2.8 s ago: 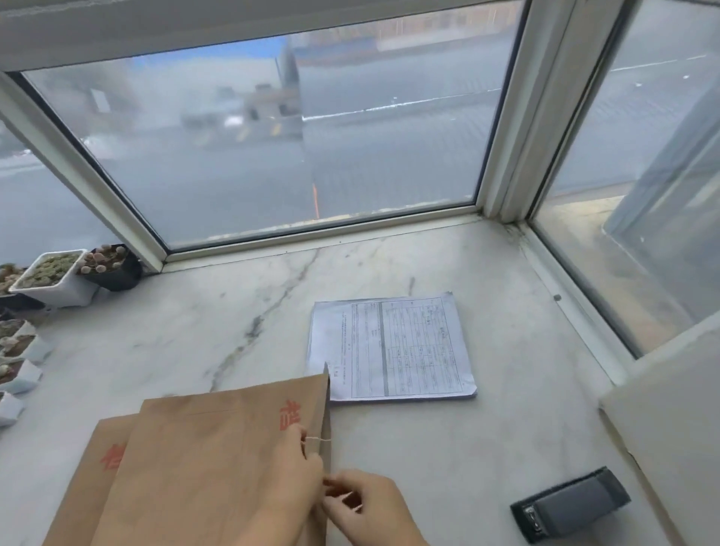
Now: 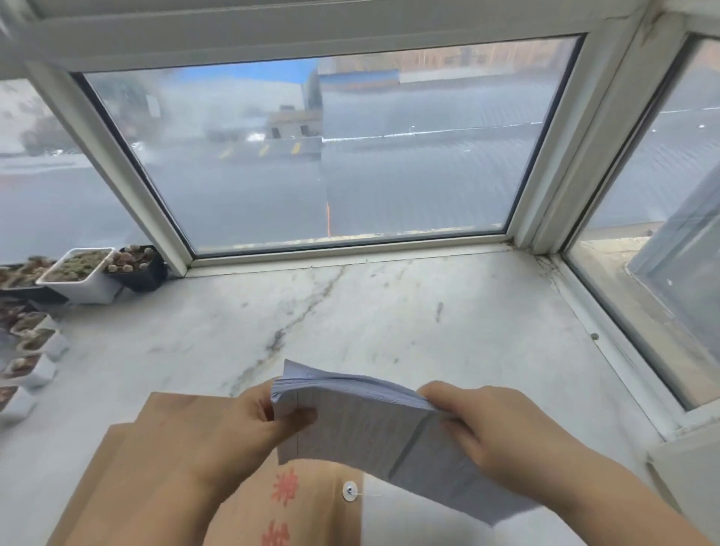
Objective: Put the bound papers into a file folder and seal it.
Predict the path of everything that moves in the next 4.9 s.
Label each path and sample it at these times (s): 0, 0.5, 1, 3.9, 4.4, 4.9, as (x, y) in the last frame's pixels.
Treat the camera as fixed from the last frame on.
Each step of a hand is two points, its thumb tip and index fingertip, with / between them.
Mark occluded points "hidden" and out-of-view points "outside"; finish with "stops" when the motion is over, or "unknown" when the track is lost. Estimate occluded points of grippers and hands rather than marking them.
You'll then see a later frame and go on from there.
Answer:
stack of printed papers: (399, 441) (374, 442) (374, 447) outside outside outside
right hand: (438, 411)/(410, 392) (470, 438)/(456, 407) (459, 442)/(457, 398) outside outside outside

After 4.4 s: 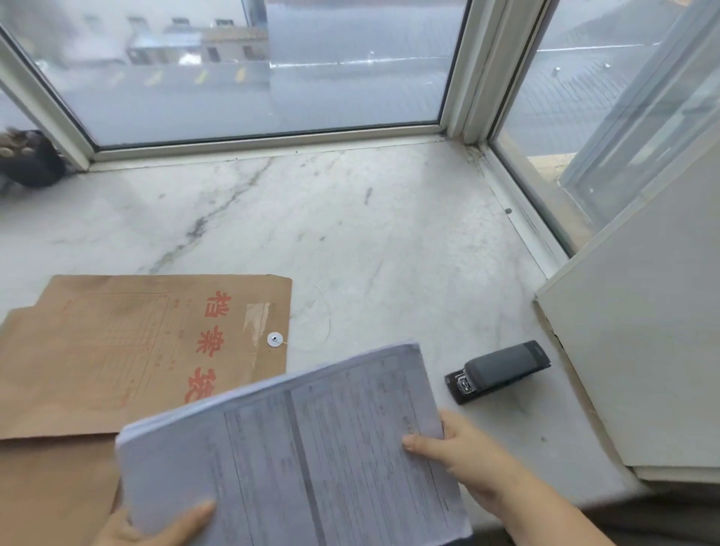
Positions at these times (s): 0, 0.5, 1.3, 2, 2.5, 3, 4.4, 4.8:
stack of printed papers: (298, 462) (364, 471) (359, 464) (298, 406) (300, 442) (366, 466) (384, 433) (384, 440)
right hand: (398, 447)/(392, 430) (465, 398)/(459, 422) (450, 409)/(442, 414) (417, 421)/(402, 389) (415, 382)/(405, 390) (467, 395)/(472, 414) (479, 383)/(483, 409) (476, 378)/(483, 407)

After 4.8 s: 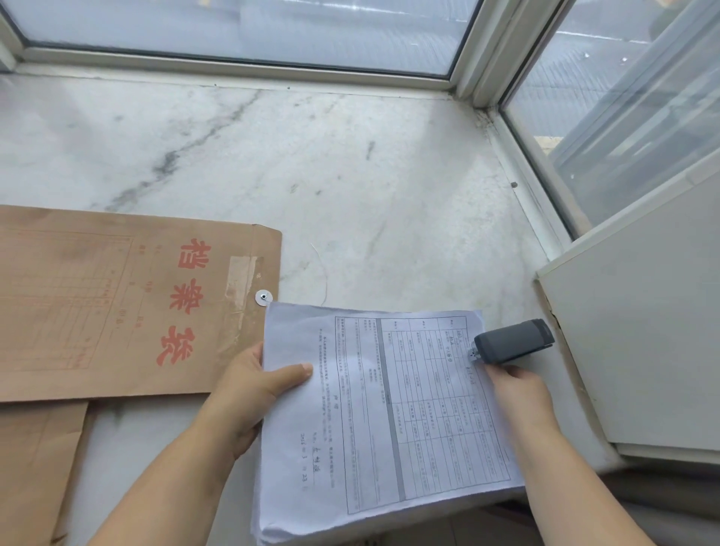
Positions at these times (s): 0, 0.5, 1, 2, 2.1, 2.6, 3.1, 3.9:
stack of printed papers: (385, 414) (381, 429) (386, 421) (387, 435) (389, 440) (392, 458) (394, 456) (383, 445)
black stapler: (512, 341) (512, 341) (508, 347) (508, 344) (507, 345) (493, 349) (494, 349) (514, 342)
left hand: (316, 376)/(313, 351) (308, 416)/(306, 382) (316, 402)/(311, 370) (316, 449)/(300, 419) (311, 452)/(300, 426) (315, 480)/(312, 445) (344, 498)/(319, 435) (313, 469)/(298, 451)
right hand: (478, 355)/(480, 382) (487, 363)/(489, 383) (446, 296)/(458, 336) (488, 361)/(475, 321) (496, 336)/(480, 317) (481, 292)/(473, 295) (471, 283)/(468, 287) (518, 280)/(507, 271)

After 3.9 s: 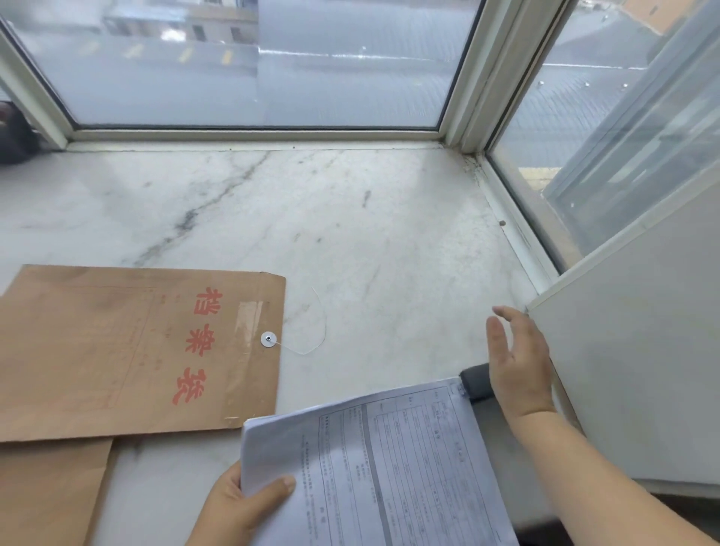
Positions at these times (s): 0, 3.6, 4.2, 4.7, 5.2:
stack of printed papers: (374, 478) hidden hidden (236, 340) (89, 348)
brown string-tie file envelope: (129, 351) hidden hidden (101, 344) (73, 248)

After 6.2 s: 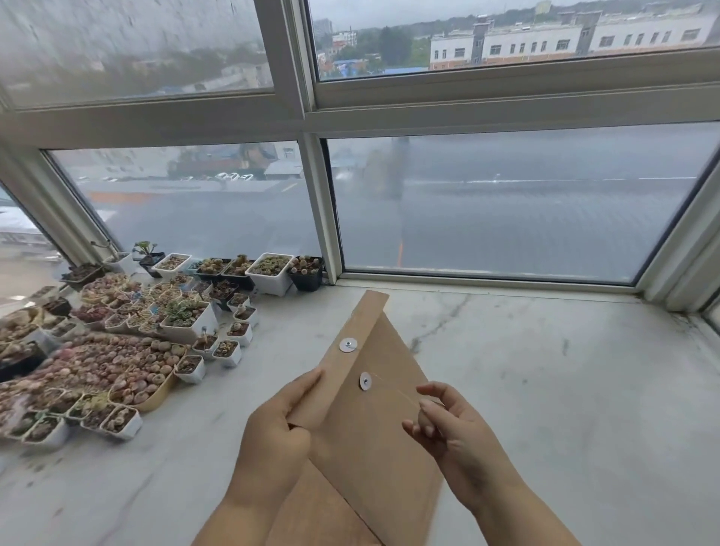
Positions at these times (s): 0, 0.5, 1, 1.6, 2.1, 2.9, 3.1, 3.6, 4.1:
brown string-tie file envelope: (371, 428) (376, 514) (389, 508) (383, 514) (387, 510) (364, 400) (324, 488) (360, 497) (481, 526)
brown string-tie file envelope: (315, 512) (315, 512) (315, 512) (315, 512) (315, 512) (315, 512) (315, 512) outside outside
left hand: (298, 429)/(326, 371) outside (328, 500)/(323, 507) (339, 501)/(340, 504) (321, 516)/(329, 510) (299, 445)/(300, 444) (259, 503)/(258, 502) (301, 521)/(307, 489) outside/(400, 510)
right hand: (421, 409)/(415, 395) (381, 526)/(371, 530) (391, 545)/outside (333, 433)/(328, 441) outside (416, 415)/(406, 402) (374, 487)/(373, 464) (424, 522)/(418, 508) outside/(576, 532)

